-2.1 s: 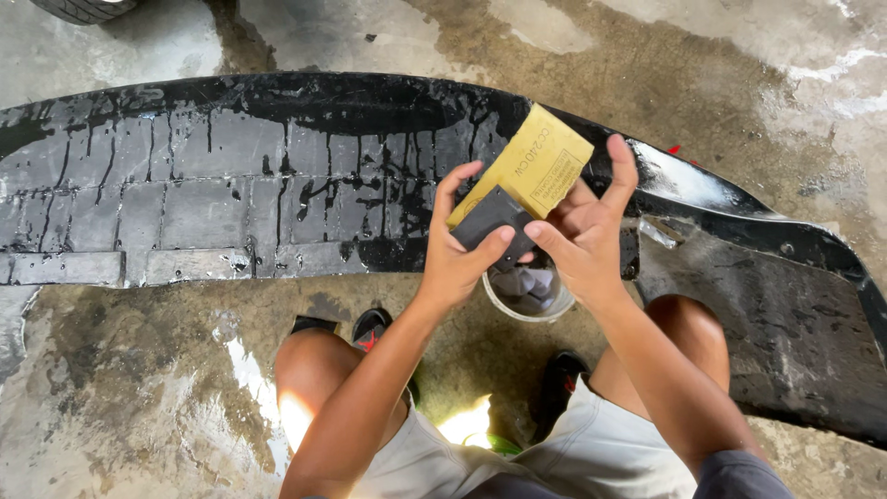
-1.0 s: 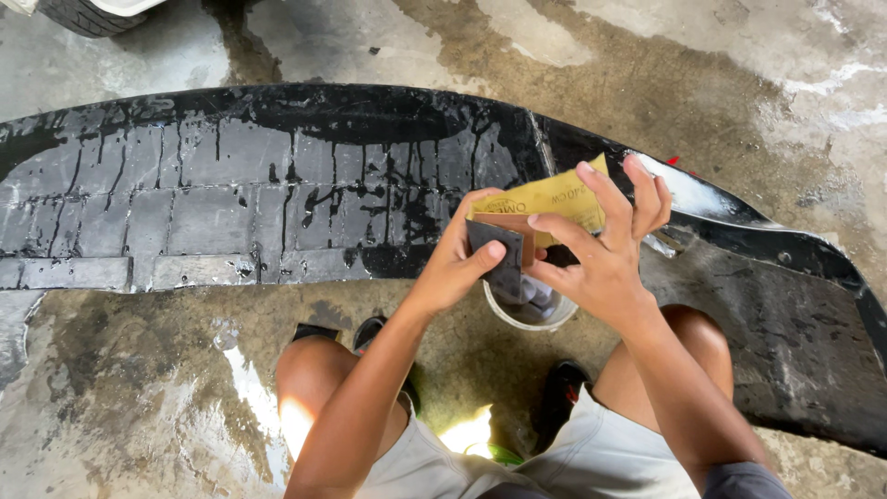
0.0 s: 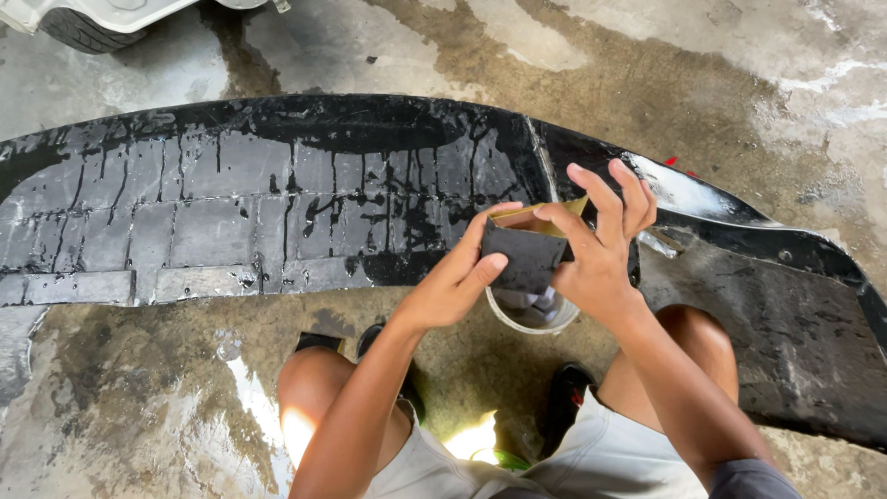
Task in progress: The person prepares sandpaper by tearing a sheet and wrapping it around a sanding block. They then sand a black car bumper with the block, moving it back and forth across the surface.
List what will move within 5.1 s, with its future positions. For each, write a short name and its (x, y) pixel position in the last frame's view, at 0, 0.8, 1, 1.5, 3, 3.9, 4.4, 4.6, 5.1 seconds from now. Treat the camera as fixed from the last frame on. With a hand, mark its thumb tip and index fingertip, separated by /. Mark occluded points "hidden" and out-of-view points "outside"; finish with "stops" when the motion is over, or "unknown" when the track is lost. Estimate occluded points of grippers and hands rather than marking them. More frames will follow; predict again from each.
black sandpaper with yellow backing: (527, 249) (519, 211) (512, 209) (534, 199) (526, 235) (496, 245) (487, 247) (495, 252) (508, 270)
brown sanding block: (524, 225) (467, 224) (461, 226) (502, 226) (479, 253) (475, 228) (474, 235) (483, 243) (484, 263)
left hand: (504, 256)/(513, 207) (489, 228)/(469, 213) (488, 230)/(463, 215) (503, 262)/(491, 208) (511, 287)/(495, 220) (506, 252)/(486, 215) (514, 265)/(468, 210) (521, 272)/(475, 220) (531, 284)/(477, 244)
right hand: (548, 237)/(542, 216) (496, 267)/(509, 234) (496, 266)/(502, 233) (503, 274)/(521, 218) (557, 227)/(547, 232) (526, 270)/(525, 253) (503, 305)/(531, 218) (507, 278)/(517, 249) (514, 276)/(533, 256)

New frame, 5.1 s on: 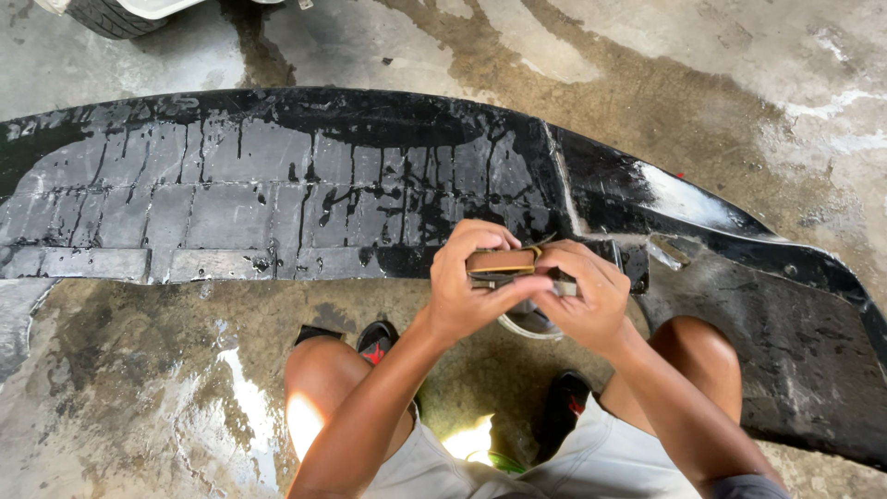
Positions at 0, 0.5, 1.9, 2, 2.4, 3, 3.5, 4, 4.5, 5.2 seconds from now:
black sandpaper with yellow backing: (524, 269) (530, 255) (556, 230) (554, 240) (565, 219) (561, 235) (571, 229) (558, 246) (544, 264) (541, 258)
brown sanding block: (500, 261) (525, 263) (551, 252) (552, 250) (551, 241) (550, 235) (536, 238) (543, 233) (539, 237) (533, 235)
left hand: (545, 284)/(496, 240) (537, 298)/(515, 250) (538, 293)/(525, 243) (540, 287)/(530, 240) (535, 279)/(533, 239) (511, 255)/(506, 232) (502, 243)/(496, 211) (510, 254)/(510, 217) (510, 262)/(509, 219) (501, 250)/(500, 239)
right hand: (528, 276)/(549, 257) (529, 274)/(551, 237) (542, 290)/(563, 266) (545, 286)/(566, 263) (546, 269)/(573, 215) (582, 249)/(584, 233) (574, 262)/(574, 242) (561, 278)/(569, 215) (549, 274)/(557, 223) (547, 275)/(555, 229)

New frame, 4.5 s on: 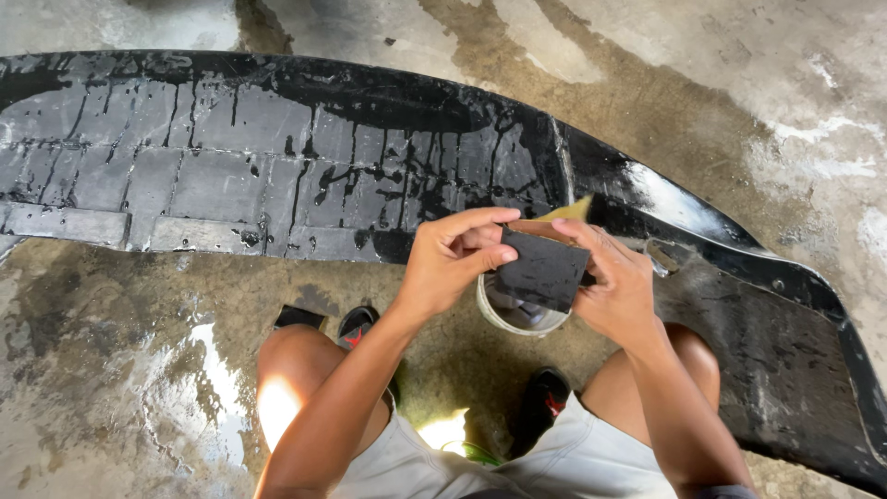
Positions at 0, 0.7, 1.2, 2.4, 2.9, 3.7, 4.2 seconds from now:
black sandpaper with yellow backing: (543, 261) (541, 253) (530, 249) (530, 246) (530, 253) (529, 260) (539, 271)
brown sanding block: (541, 233) (534, 230) (524, 222) (534, 224) (534, 229) (535, 238) (539, 257)
left hand: (510, 256)/(512, 212) (501, 243)/(501, 232) (491, 231)/(489, 227) (510, 227)/(515, 208) (513, 236)/(513, 220) (516, 242)/(516, 230) (510, 256)/(519, 244)
right hand: (547, 270)/(561, 220) (544, 271)/(558, 226) (535, 269)/(544, 221) (558, 243)/(564, 226) (554, 247)/(554, 224) (563, 255)/(561, 234) (549, 277)/(562, 235)

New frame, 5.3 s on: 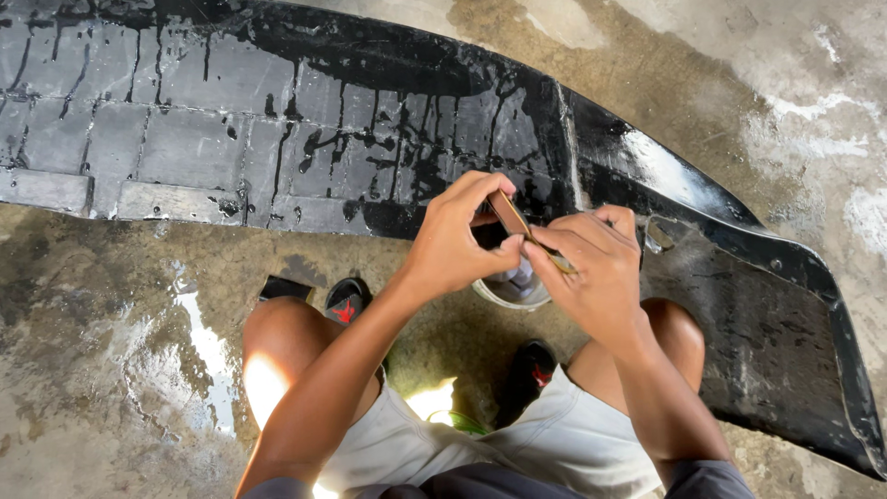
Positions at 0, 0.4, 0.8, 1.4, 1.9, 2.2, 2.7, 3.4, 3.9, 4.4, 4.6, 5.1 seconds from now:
black sandpaper with yellow backing: (524, 233) (541, 217) (550, 205) (539, 209) (527, 202) (510, 207) (525, 224) (550, 239) (540, 244) (541, 245) (546, 292) hidden
brown sanding block: (509, 215) (519, 205) (516, 197) (519, 226) hidden hidden hidden (555, 213) (551, 238) (548, 262) (546, 271) hidden
left hand: (517, 244)/(511, 192) (532, 228)/(517, 182) (538, 212)/(521, 185) (524, 249)/(487, 238) (525, 241)/(489, 243) (518, 233)/(485, 245) (515, 210)/(507, 235) (564, 286)/(539, 258) (537, 291)/(529, 240) (550, 299)/(531, 246) (518, 273)/(506, 233) (458, 236)/(443, 183)
right hand: (525, 244)/(535, 237) (540, 236)/(548, 233) (540, 239)/(547, 215) (538, 242)/(530, 219) (529, 236)/(530, 223) (514, 256)/(514, 225) (502, 278)/(518, 257) (583, 248)/(567, 212) (573, 243)/(546, 215) (570, 236)/(548, 203) (557, 315)/(546, 283) (507, 267)/(519, 250)

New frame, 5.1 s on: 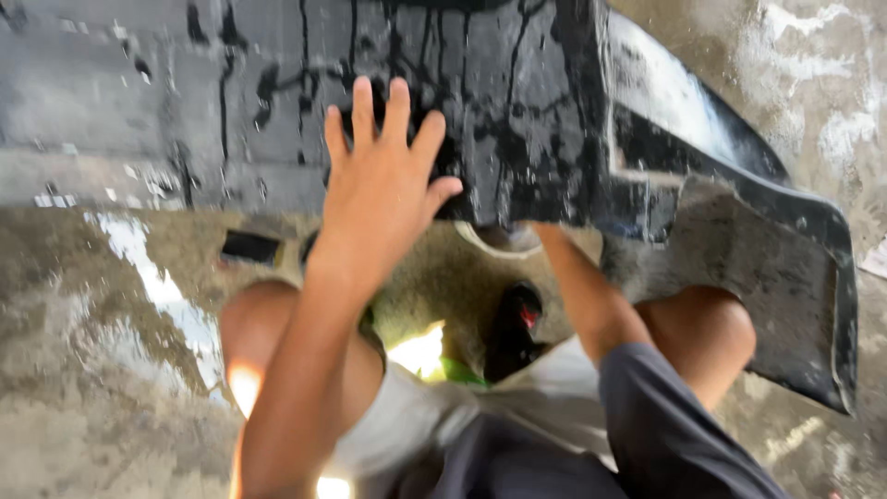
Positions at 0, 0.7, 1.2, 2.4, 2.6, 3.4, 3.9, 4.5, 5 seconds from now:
black sandpaper with yellow backing: hidden hidden (740, 287) (850, 280) (838, 256) (825, 318) (829, 336) (846, 413) (845, 395)
brown sanding block: hidden hidden hidden hidden hidden (812, 304) (817, 322) (831, 398) (830, 379)
left hand: (455, 190)/(436, 124) (465, 166)/(464, 98) (539, 158)/(518, 96) (516, 231)/(530, 123) (471, 212)/(518, 152) (445, 215)/(495, 155) (454, 213)/(496, 142) (467, 198)/(525, 146) (457, 203)/(510, 142)
right hand: (493, 207)/(506, 188) (568, 185)/(576, 162) (717, 298)/(744, 276) (841, 270)/(843, 271) (825, 244)/(846, 248) (803, 330)/(833, 326) (803, 347)/(834, 343) (831, 414)/(867, 418) (812, 398)/(847, 393)

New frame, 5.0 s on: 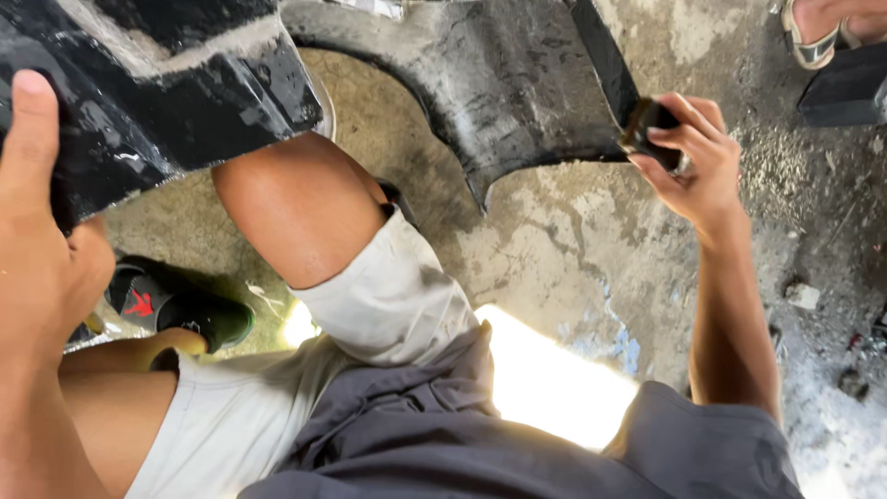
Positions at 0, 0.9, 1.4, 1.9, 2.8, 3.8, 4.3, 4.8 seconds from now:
black sandpaper with yellow backing: (654, 136) (599, 27) outside outside outside outside (420, 46) (367, 128)
brown sanding block: (638, 128) hidden hidden outside outside outside hidden hidden
left hand: (75, 204)/(27, 89) (62, 217)/(38, 115) (80, 231)/(62, 135) (100, 218)/(74, 124) (107, 227)/(92, 131) (103, 223)/(92, 124) (113, 209)/(100, 117) (127, 186)/(98, 83)
right hand: (630, 156)/(655, 132) outside outside outside outside outside unknown

